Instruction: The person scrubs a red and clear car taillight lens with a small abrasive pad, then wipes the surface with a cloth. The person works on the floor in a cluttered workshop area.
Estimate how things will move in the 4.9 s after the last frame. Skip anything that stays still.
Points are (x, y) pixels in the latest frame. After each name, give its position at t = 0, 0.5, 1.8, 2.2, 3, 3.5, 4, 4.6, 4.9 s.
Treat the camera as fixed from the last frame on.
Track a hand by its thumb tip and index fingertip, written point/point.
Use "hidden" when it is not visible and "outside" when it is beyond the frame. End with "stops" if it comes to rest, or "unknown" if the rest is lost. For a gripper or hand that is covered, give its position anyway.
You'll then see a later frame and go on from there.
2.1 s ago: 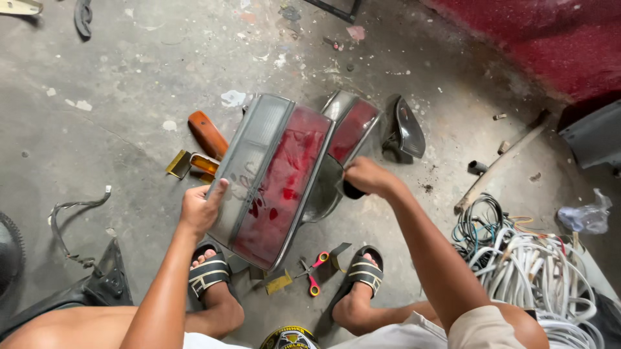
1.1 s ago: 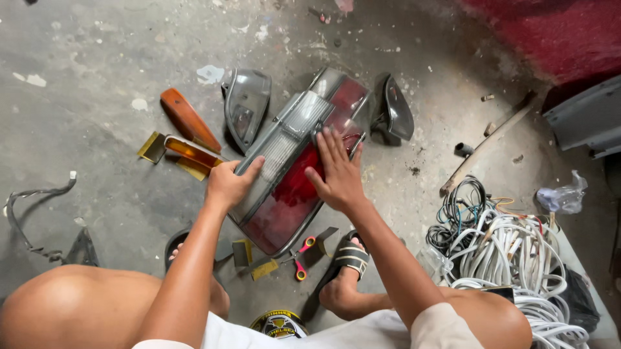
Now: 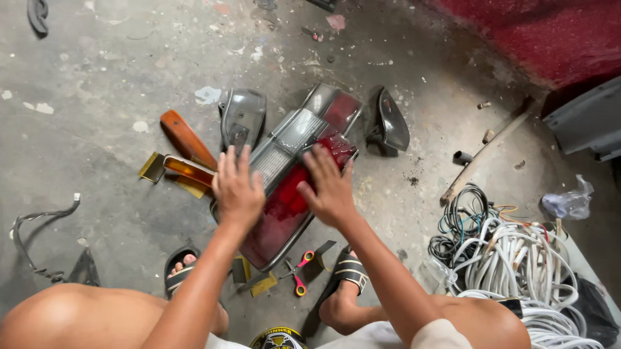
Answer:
small dark abrasive pad: (305, 155) (303, 173) (290, 182) (283, 167) (304, 151) (315, 142) (317, 140) stops
left hand: (256, 177)/(247, 146) (280, 177)/(270, 154) (280, 175)/(277, 180) (283, 179)/(279, 183) (281, 180)/(284, 162) (282, 181)/(285, 164) (287, 184)/(285, 165) (306, 192)/(285, 163) (309, 195)/(285, 163)
right hand: (295, 186)/(303, 153) (306, 190)/(306, 163) (280, 166)/(292, 155) (284, 153)/(292, 160) (319, 132)/(326, 146) (316, 129)/(324, 144) (304, 149)/(311, 158) (315, 130)/(325, 142) (318, 125)/(329, 138)

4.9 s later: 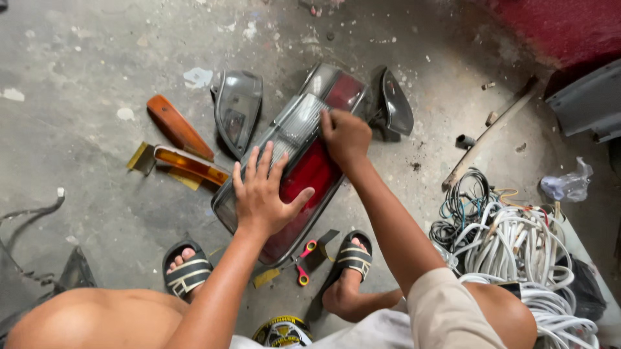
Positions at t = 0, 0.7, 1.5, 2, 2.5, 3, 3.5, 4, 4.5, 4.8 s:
left hand: (314, 192)/(287, 157) (316, 193)/(278, 150) stops
right hand: (321, 114)/(332, 128) (295, 147)/(305, 159) (306, 131)/(316, 143) (331, 106)/(341, 122) (316, 121)/(330, 132) (301, 138)/(318, 149) (320, 106)/(331, 119) (327, 96)/(342, 112) (326, 117)/(339, 129) (327, 113)/(339, 127)

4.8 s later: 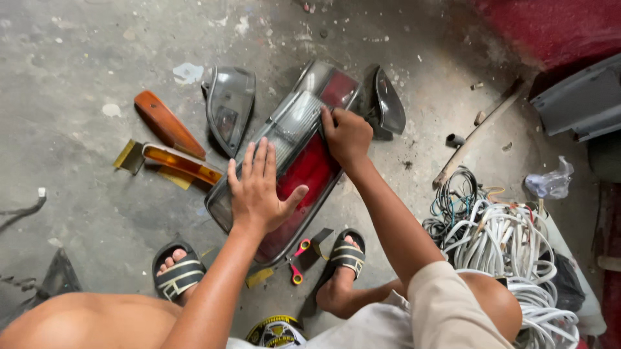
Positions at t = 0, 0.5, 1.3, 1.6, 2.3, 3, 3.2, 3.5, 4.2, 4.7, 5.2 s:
left hand: (309, 190)/(273, 148) (310, 191)/(272, 147) (309, 188)/(273, 147) (290, 173)/(273, 146) (290, 170)/(274, 143) (316, 187)/(291, 137) stops
right hand: (322, 112)/(334, 126) (302, 128)/(314, 139) (292, 148)/(302, 154) (299, 139)/(310, 148) (316, 122)/(325, 132) (320, 107)/(330, 120) (298, 137)/(311, 147) (303, 135)/(318, 147) (325, 91)/(337, 106) (333, 98)/(345, 117) (330, 106)/(342, 121)

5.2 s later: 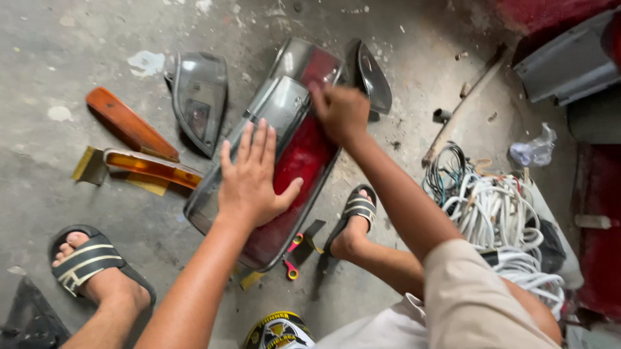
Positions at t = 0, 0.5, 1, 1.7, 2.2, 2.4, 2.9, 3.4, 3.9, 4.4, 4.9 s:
left hand: (302, 184)/(271, 131) (286, 177)/(271, 132) stops
right hand: (310, 93)/(325, 108) (288, 120)/(300, 130) (285, 120)/(299, 133) (309, 92)/(325, 106) (290, 115)/(310, 123) (283, 122)/(299, 139) (302, 97)/(310, 106) (304, 95)/(316, 112) (287, 128)/(295, 133) (280, 131)/(288, 141) (315, 78)/(325, 97)

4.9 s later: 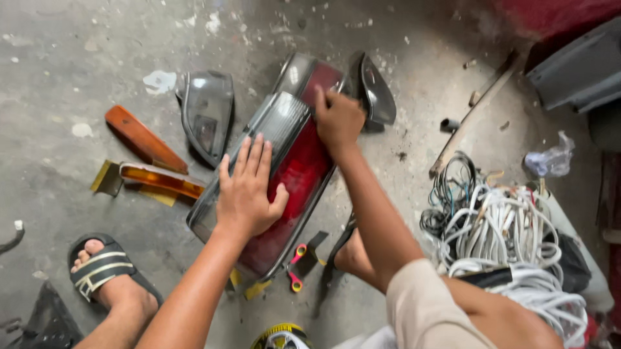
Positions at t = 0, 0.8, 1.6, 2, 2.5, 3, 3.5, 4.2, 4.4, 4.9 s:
small dark abrasive pad: hidden hidden (286, 151) (280, 158) (300, 141) (318, 125) (335, 110) hidden hidden hidden
right hand: (314, 92)/(324, 111) (288, 122)/(299, 139) (284, 140)/(294, 157) (277, 150)/(291, 166) (289, 147)/(303, 163) (313, 110)/(324, 129) (339, 92)/(343, 114) (307, 146)/(319, 165) (346, 100)/(350, 124) (337, 101)/(347, 121)

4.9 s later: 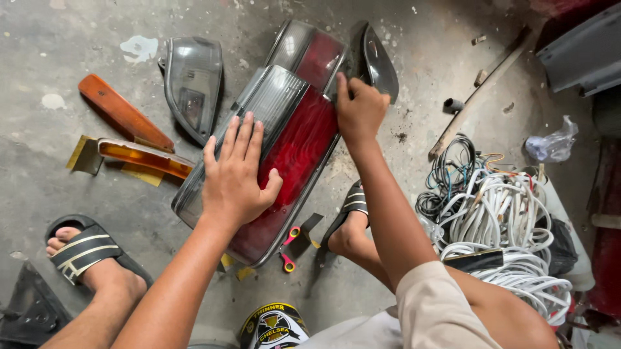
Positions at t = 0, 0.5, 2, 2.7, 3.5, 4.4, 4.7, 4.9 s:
right hand: (335, 77)/(346, 100) (311, 99)/(324, 117) (294, 89)/(307, 106) (266, 123)/(279, 140) (273, 98)/(291, 114) (264, 134)/(282, 149) (300, 76)/(312, 96) (284, 106)/(300, 119)

